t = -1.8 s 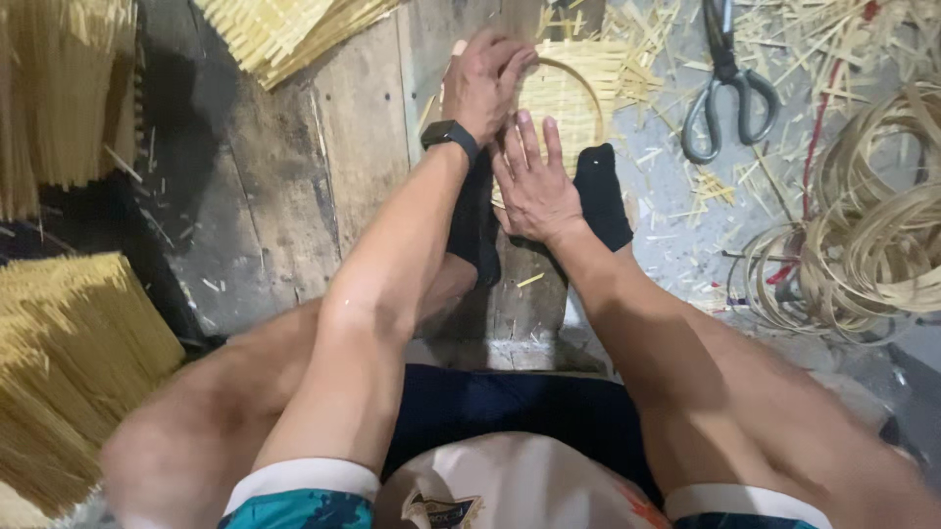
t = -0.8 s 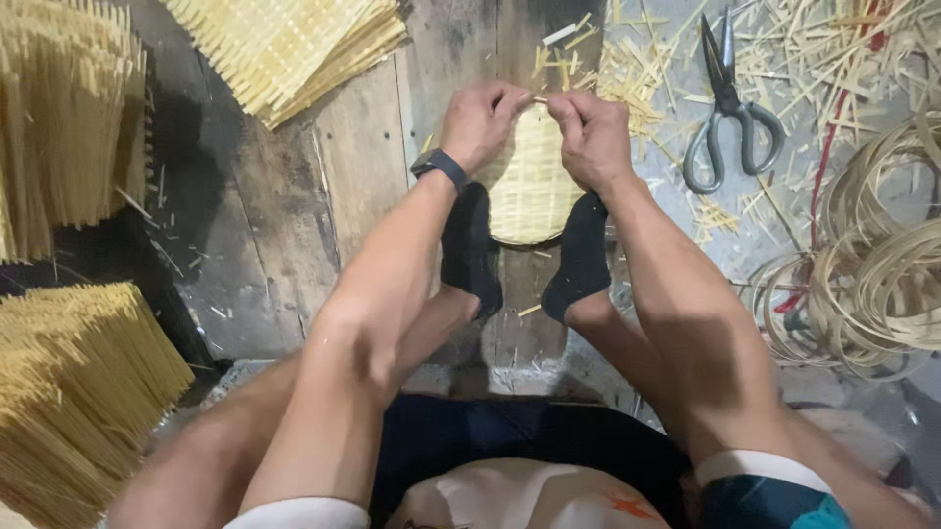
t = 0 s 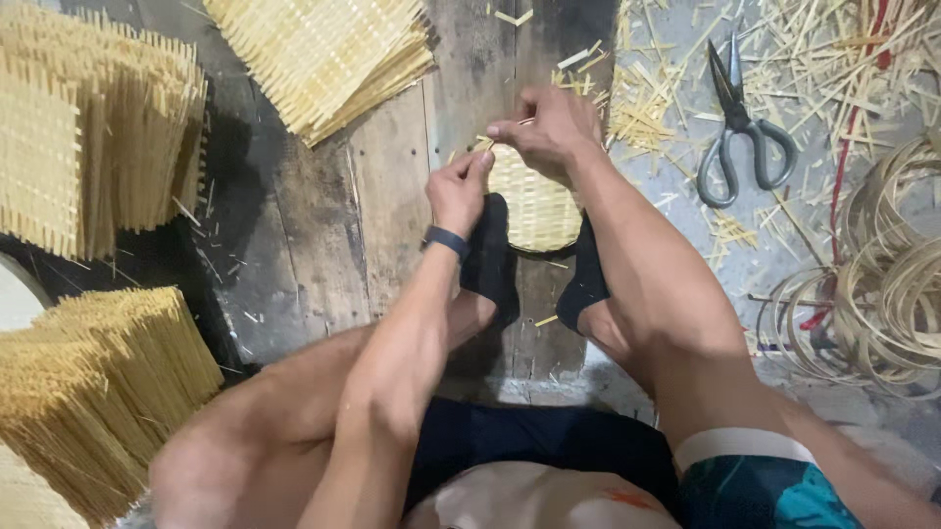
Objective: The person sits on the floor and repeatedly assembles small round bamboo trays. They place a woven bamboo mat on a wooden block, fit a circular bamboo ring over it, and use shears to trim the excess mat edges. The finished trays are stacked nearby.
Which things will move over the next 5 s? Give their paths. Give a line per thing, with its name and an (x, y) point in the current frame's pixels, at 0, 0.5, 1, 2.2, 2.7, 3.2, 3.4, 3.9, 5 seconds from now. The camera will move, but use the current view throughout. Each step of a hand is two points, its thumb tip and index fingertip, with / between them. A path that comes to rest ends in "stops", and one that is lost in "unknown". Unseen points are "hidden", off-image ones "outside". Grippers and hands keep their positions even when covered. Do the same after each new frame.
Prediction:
large metal shears: (738, 122) (738, 122) (738, 122) (723, 145) (643, 191) (619, 191) (624, 164) (623, 155) (630, 152)
round woven bamboo tray with rim: (532, 191) (529, 166) (531, 176) (542, 167) (537, 162) (534, 158) (533, 159) (540, 172) (537, 174)
left hand: (488, 155)/(482, 152) (521, 135)/(506, 98) (510, 238)/(524, 223) (562, 218)/(545, 137) (546, 200)/(552, 120) (540, 216)/(550, 130) (533, 218)/(550, 133) (553, 225)/(551, 138) (533, 219)/(559, 141)
right hand: (489, 132)/(529, 127) (665, 105)/(684, 80) (608, 205)/(623, 166) (714, 193)/(751, 166) (615, 220)/(632, 206) (605, 201)/(619, 208) (607, 203)/(627, 218) (636, 179)/(667, 163) (643, 176)/(674, 160)

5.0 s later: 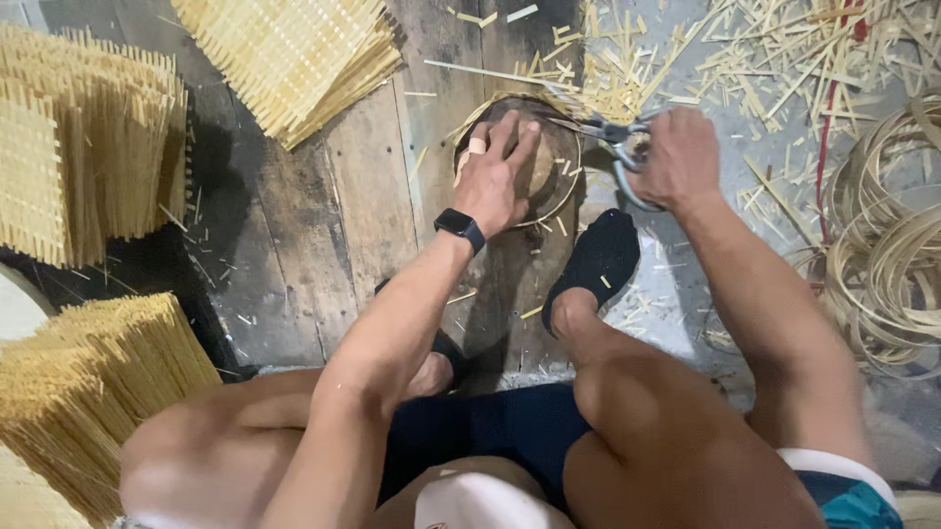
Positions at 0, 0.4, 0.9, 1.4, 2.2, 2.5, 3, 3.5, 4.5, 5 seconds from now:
large metal shears: (610, 134) (610, 133) (596, 135) (610, 140) (597, 131) (656, 120) (693, 109) stops
round dark wooden block: (518, 159) (515, 159) (517, 163) (517, 157) (514, 155) (512, 157) (516, 173) (529, 168) (532, 181) (531, 184)
round woven bamboo tray with rim: (518, 159) (515, 159) (517, 163) (517, 156) (514, 154) (512, 157) (517, 169) (529, 168) (533, 180) (531, 182)
left hand: (517, 204)/(537, 125) (541, 198)/(511, 122) (529, 207)/(534, 125) (538, 206)/(532, 121) (530, 207)/(527, 123) (524, 213)/(531, 130) (460, 146)/(427, 128) (436, 147)/(424, 139) (479, 149)/(473, 149) (478, 190)/(476, 193)
right hand: (628, 158)/(659, 140) (621, 162)/(661, 139) (611, 164)/(648, 139) (618, 164)/(654, 144) (611, 157)/(643, 141) (654, 148)/(686, 144) (506, 218)/(517, 144) (505, 220)/(494, 158) (582, 197)/(589, 189) (581, 200)/(586, 202)

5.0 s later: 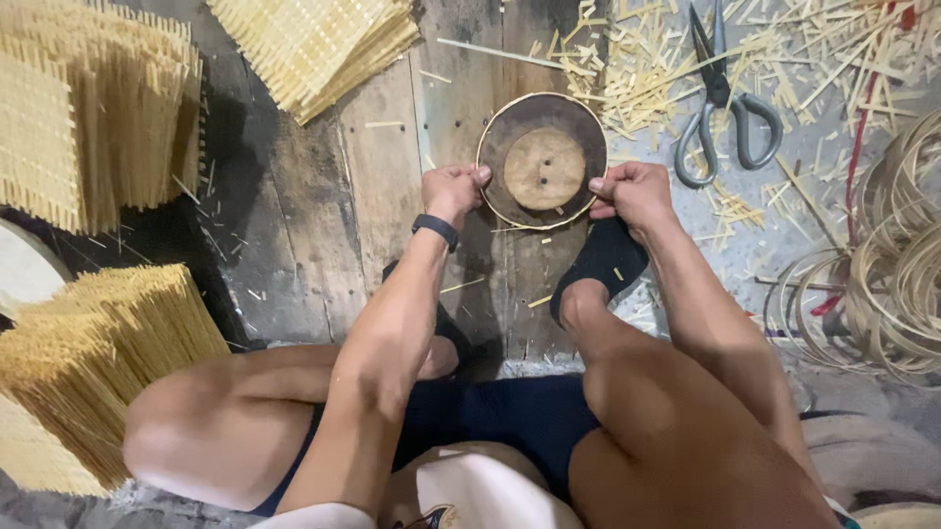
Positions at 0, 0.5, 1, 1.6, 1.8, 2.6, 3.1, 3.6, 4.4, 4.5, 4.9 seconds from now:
round dark wooden block: (541, 163) (542, 142) (566, 140) (664, 143) (717, 152) (584, 135) (529, 128) hidden hidden hidden hidden
round woven bamboo tray with rim: (541, 160) (542, 140) (548, 129) (512, 123) (520, 122) hidden hidden hidden hidden hidden hidden
square woven bamboo mat: (306, 37) (306, 37) (306, 37) (306, 37) (306, 37) (306, 37) outside (486, 87) (553, 108) (564, 79) (564, 79)
left hand: (485, 168)/(483, 171) (507, 192)/(510, 199) (525, 146)/(520, 110) (449, 97)/(462, 101) (464, 125)/(470, 126) (543, 114)/(536, 112) (329, 45)/(307, 24) (467, 155)/(480, 157) (473, 120)/(462, 117) (468, 118)/(457, 119) (428, 112)/(420, 102)
right hand: (592, 181)/(598, 184) (575, 185)/(577, 188) (539, 170)/(585, 128) (701, 159)/(673, 118) (753, 167)/(728, 127) (645, 134)/(604, 124) (580, 169)/(570, 171) (628, 122)/(608, 120) (717, 97)/(740, 82) (881, 57)/(929, 46) outside

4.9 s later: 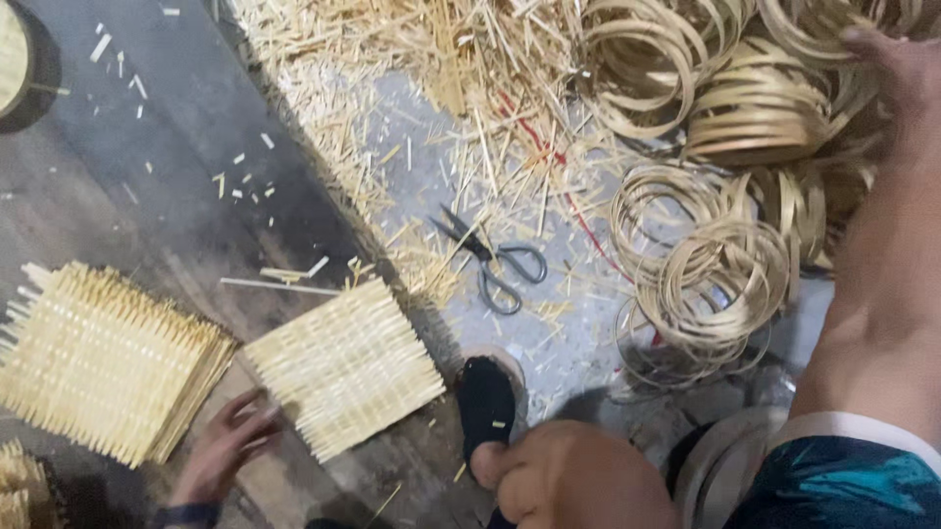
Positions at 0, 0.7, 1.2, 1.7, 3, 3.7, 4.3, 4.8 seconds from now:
thin bamboo ring: hidden hidden hidden hidden outside (301, 466) (335, 455) (327, 396)
bundle of wide bamboo rings: (757, 106) (725, 163) (676, 181) stops
left hand: (264, 414)/(259, 397) (196, 391)/(185, 369) (234, 472)/(216, 437) (226, 443)/(206, 415) outside (170, 507)/(212, 498) (221, 439)/(245, 460) (228, 415)/(249, 422)
right hand: (846, 38)/(898, 37) (729, 234)/(768, 191) (663, 302)/(689, 275) (799, 164)/(813, 150) outside (387, 380)/(371, 395) (376, 366)/(393, 408) (382, 359)/(391, 351)

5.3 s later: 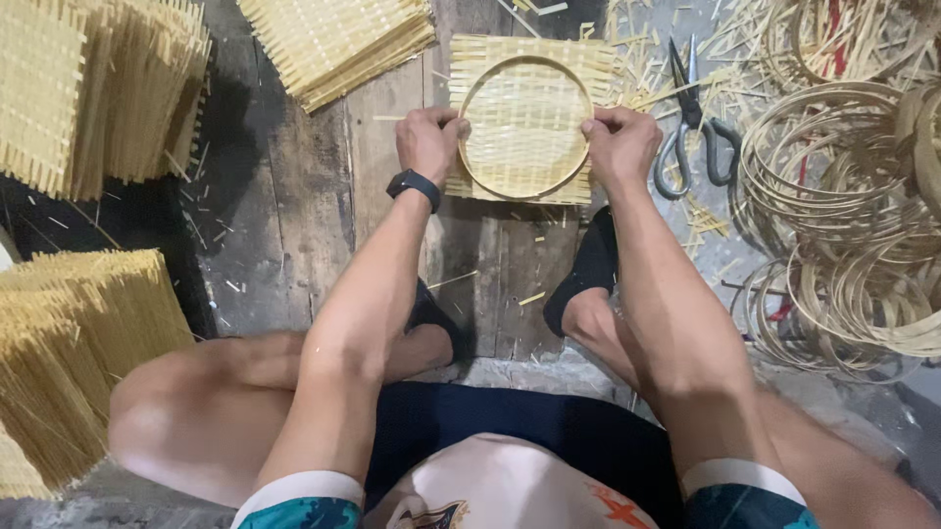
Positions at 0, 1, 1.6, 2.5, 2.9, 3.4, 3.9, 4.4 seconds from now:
round dark wooden block: hidden hidden hidden hidden hidden hidden (542, 147) (571, 124)
square woven bamboo mat: (526, 121) (526, 121) (550, 117) (530, 135) (532, 141) (540, 119) (540, 155) (565, 132)
thin bamboo ring: (525, 126) (528, 132) (537, 125) (532, 125) (533, 129) (540, 119) (542, 150) (570, 126)
left hand: (462, 123)/(458, 117) (466, 125)/(458, 121) (532, 62)/(529, 58) (528, 65)/(521, 57) (479, 109)/(470, 116) (497, 101)/(494, 81) (494, 199)/(501, 190) (451, 129)/(449, 115)
right hand: (590, 123)/(596, 111) (588, 130)/(597, 123) (489, 204)/(505, 142) (553, 57)/(550, 69) (494, 77)/(519, 82) (679, 69)/(694, 39) (560, 174)/(582, 114) (525, 173)/(534, 112)

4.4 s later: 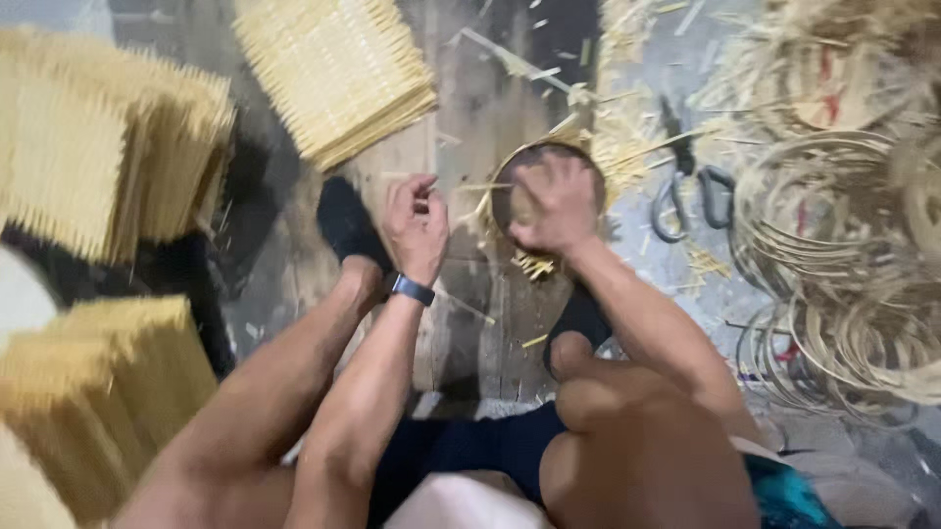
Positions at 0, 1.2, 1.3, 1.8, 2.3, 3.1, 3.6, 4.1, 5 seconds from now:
large metal shears: (684, 162) (618, 202) (642, 207) (615, 203) (603, 196) (615, 175) (595, 176) (615, 192) (595, 187)
round dark wooden block: (548, 194) (524, 197) (516, 201) (505, 200) (505, 193) (517, 190) (520, 199) (512, 200) (505, 203)
square woven bamboo mat: (544, 198) (523, 199) (516, 203) (505, 200) (505, 196) (517, 190) (520, 199) (512, 200) (505, 203)
thin bamboo ring: (547, 195) (524, 197) (516, 201) (505, 200) (505, 193) (517, 190) (520, 199) (512, 200) (505, 203)
left hand: (434, 195)/(432, 183) (540, 242)/(538, 171) (529, 239)/(547, 180) (582, 279)/(591, 262) (547, 211)/(480, 164) (551, 221)/(504, 146) (529, 238)/(527, 152) (534, 232)/(511, 155) (528, 233)/(506, 159)
right hand: (512, 231)/(516, 174) (594, 240)/(610, 250) (614, 238)/(637, 243) (623, 228)/(642, 216) (616, 210)/(635, 200) (625, 195)/(650, 178) (612, 196)/(643, 193) (610, 208)/(637, 189) (606, 207)/(637, 194)

